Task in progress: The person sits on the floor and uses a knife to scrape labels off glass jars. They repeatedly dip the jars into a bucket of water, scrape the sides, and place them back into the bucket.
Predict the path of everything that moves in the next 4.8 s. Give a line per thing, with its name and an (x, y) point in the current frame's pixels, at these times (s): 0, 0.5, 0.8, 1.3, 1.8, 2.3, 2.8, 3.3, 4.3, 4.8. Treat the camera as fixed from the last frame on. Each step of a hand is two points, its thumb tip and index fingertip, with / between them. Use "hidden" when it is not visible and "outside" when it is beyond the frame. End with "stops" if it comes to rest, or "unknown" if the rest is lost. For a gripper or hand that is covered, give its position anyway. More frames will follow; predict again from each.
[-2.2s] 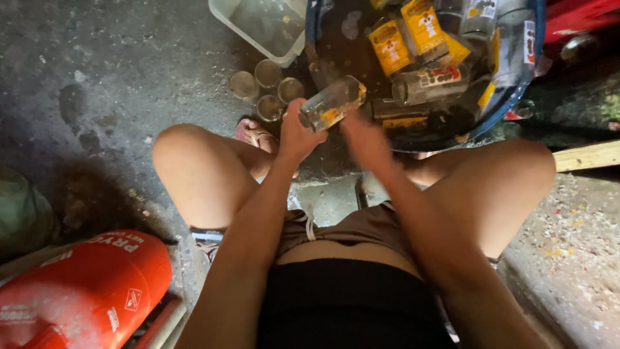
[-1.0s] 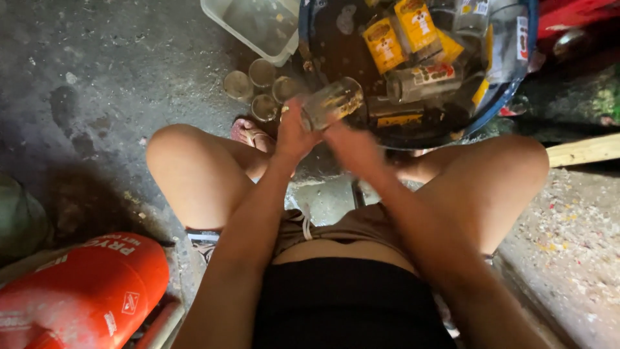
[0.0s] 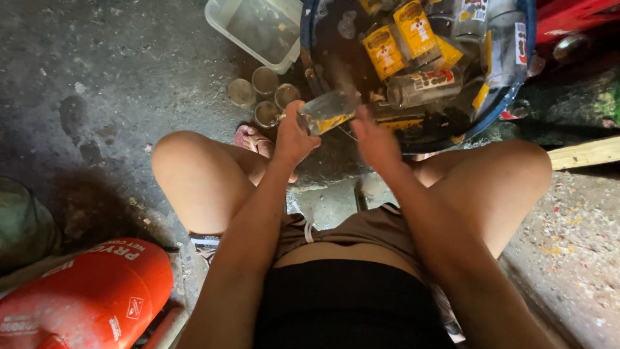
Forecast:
knife: (349, 92) (346, 94) (347, 93) (360, 88) (359, 115) (360, 105) (349, 83) (312, 115) (340, 113) (353, 95)
glass jar with yellow label scraps: (327, 112) (324, 109) (328, 107) (326, 105) (330, 71) (326, 55) (317, 87) (329, 95) (328, 86) (326, 62)
left hand: (318, 138)/(303, 103) (323, 133)/(300, 108) (322, 132)/(302, 110) (321, 129)/(300, 117) (325, 98)/(306, 78) (324, 76)/(317, 43) (316, 103)/(290, 86) (320, 121)/(304, 95) (320, 115)/(299, 84) (320, 80)/(321, 46)
right hand: (354, 130)/(356, 122) (354, 121)/(362, 106) (351, 128)/(357, 117) (356, 122)/(362, 111) (361, 114)/(354, 125) (360, 102)/(352, 114) (355, 110)/(352, 109) (338, 144)/(335, 137) (346, 137)/(345, 127) (355, 97)/(348, 112)

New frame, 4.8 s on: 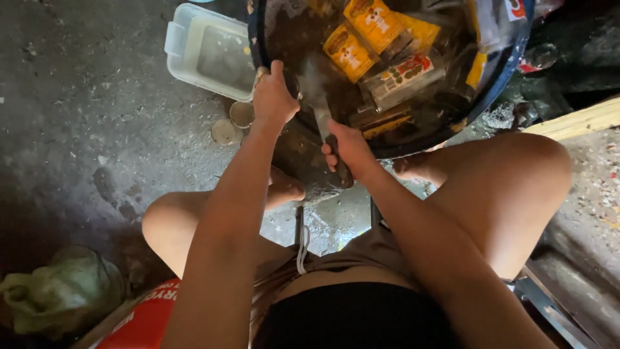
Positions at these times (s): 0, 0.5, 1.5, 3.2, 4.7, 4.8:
knife: (323, 118) (322, 116) (333, 110) hidden (295, 109) (317, 101)
glass jar with yellow label scraps: (293, 85) (300, 111) (289, 107) (315, 119) (305, 98) (311, 100)
left hand: (292, 105)/(282, 72) (300, 139)/(273, 104) (284, 117)/(256, 109) (293, 116)/(283, 118) (300, 131)/(287, 95) (302, 132)/(288, 95)
right hand: (325, 120)/(323, 137) (323, 140)/(325, 127) (341, 132)/(342, 131) unknown

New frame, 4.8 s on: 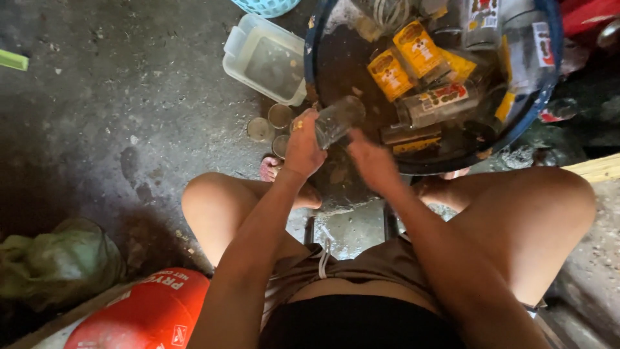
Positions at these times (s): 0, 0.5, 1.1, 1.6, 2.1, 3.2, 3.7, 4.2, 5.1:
knife: (344, 121) (372, 135) (335, 114) (317, 130) (328, 122) (376, 114) (420, 56) (446, 26) outside
glass jar with yellow label scraps: (337, 120) (332, 99) (342, 105) (335, 120) (336, 114) (311, 137) (316, 157) (318, 150) (321, 150)
left hand: (323, 150)/(316, 112) (325, 113)/(329, 85) (329, 128)/(317, 91) (327, 148)/(308, 114) (328, 138)/(304, 114) (310, 163)/(283, 130) (326, 158)/(296, 153) (333, 147)/(303, 151) (394, 71)/(353, 81)
right hand: (347, 150)/(348, 139) (367, 137)/(363, 144) (350, 137)/(345, 135) (340, 163)/(340, 153) (346, 159)/(347, 145) (375, 129)/(378, 122) (425, 80)/(426, 55) (445, 38)/(447, 8) (500, 22)/outside

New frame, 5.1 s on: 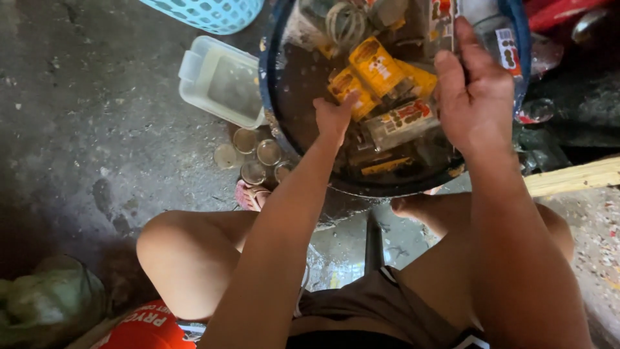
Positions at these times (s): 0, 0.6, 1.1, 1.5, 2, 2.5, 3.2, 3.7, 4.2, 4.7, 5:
knife: (453, 24) (436, 15) (423, 11) (420, 22) (430, 31) (426, 38) (396, 55) (325, 140) (334, 148) (303, 140) (318, 144)
glass jar with white residue band: (308, 31) (308, 31) outside (307, 62) (309, 97) (315, 109) (302, 101) (285, 157) (283, 179) (284, 169) (287, 182)
left hand: (355, 92)/(316, 102) (337, 42)/(306, 47) (344, 7)/(312, 23) (319, 80)/(302, 66) (331, 116)/(292, 105) (314, 94)/(312, 94) (305, 91)/(273, 74) (288, 142)/(251, 135) (291, 180)/(269, 167) (298, 182)/(273, 171) (299, 191)/(272, 176)
right hand: (444, 57)/(455, 23) (430, 58)/(439, 25) (419, 58)/(429, 25) (416, 59)/(423, 25) (426, 54)/(434, 17) (423, 54)/(426, 15) (394, 76)/(396, 44) (334, 179)/(346, 161) (341, 179)/(348, 163) (329, 188)/(329, 176) (324, 184)/(325, 171)

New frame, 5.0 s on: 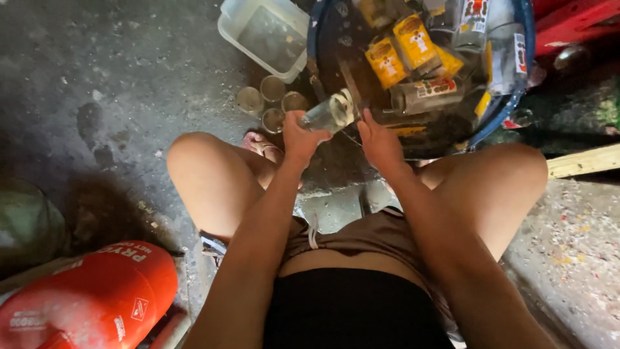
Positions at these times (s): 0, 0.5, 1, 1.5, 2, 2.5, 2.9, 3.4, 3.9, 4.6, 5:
knife: (354, 92) (353, 90) (321, 104) (331, 101) (349, 93) (331, 97) (315, 119) (382, 87) (378, 62) (436, 37) outside
glass jar with white residue band: (327, 113) (333, 116) (331, 110) (336, 112) (330, 116) (329, 119) (326, 121) (333, 92) (335, 52) (344, 67) (360, 66)
left hand: (327, 132)/(302, 116) (331, 140)/(307, 116) (330, 128)/(305, 121) (329, 131)/(307, 125) (320, 123)/(316, 130) (307, 121)/(326, 133) (301, 122)/(326, 134) (316, 110)/(332, 103) (351, 108)/(326, 51) (357, 99)/(329, 72) (369, 83)/(328, 83)
right hand: (351, 130)/(352, 120) (359, 129)/(363, 117) (345, 137)/(344, 120) (340, 139)/(342, 119) (357, 117)/(361, 106) (345, 139)/(345, 123) (349, 142)/(349, 142) (380, 104)/(382, 94) (378, 105)/(379, 90) (425, 61)/(430, 48) (505, 7)/outside

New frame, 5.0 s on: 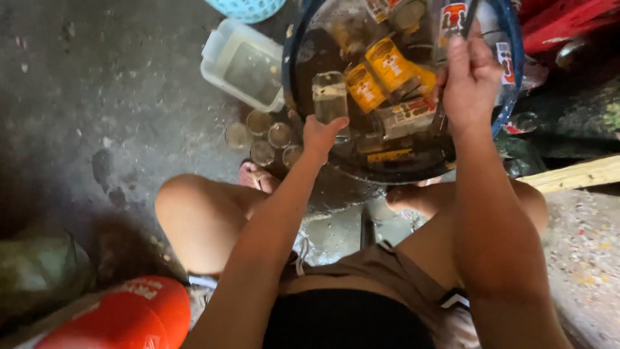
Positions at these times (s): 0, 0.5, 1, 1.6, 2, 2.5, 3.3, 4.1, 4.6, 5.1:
knife: (465, 29) (480, 8) (491, 4) (459, 79) (465, 84) (467, 79) (459, 90) (372, 122) (307, 145) (312, 136)
glass jar with white residue band: (330, 103) (326, 68) (319, 53) (323, 46) (323, 46) (323, 46) (323, 46) hidden hidden hidden
glass jar with yellow, red and white label: (364, 88) (364, 88) (364, 88) (364, 88) (362, 84) (346, 88) (346, 96) (318, 146) (313, 144) (311, 146)
left hand: (345, 115)/(309, 115) (340, 90)/(311, 85) (332, 75)/(305, 71) (353, 84)/(334, 86) (380, 91)/(337, 94) (371, 85)/(328, 98) (356, 118)/(330, 103) (316, 146)/(301, 138) (311, 165)/(290, 134) (309, 173)/(293, 141)
right hand: (458, 39)/(457, 17) (476, 8)/outside (483, 0)/outside (471, 1)/(455, 31) (481, 5)/(467, 41) (485, 7)/(471, 54) (476, 13)/(468, 56) (370, 138)/(376, 142) (327, 176)/(329, 168) (340, 169)/(337, 171)

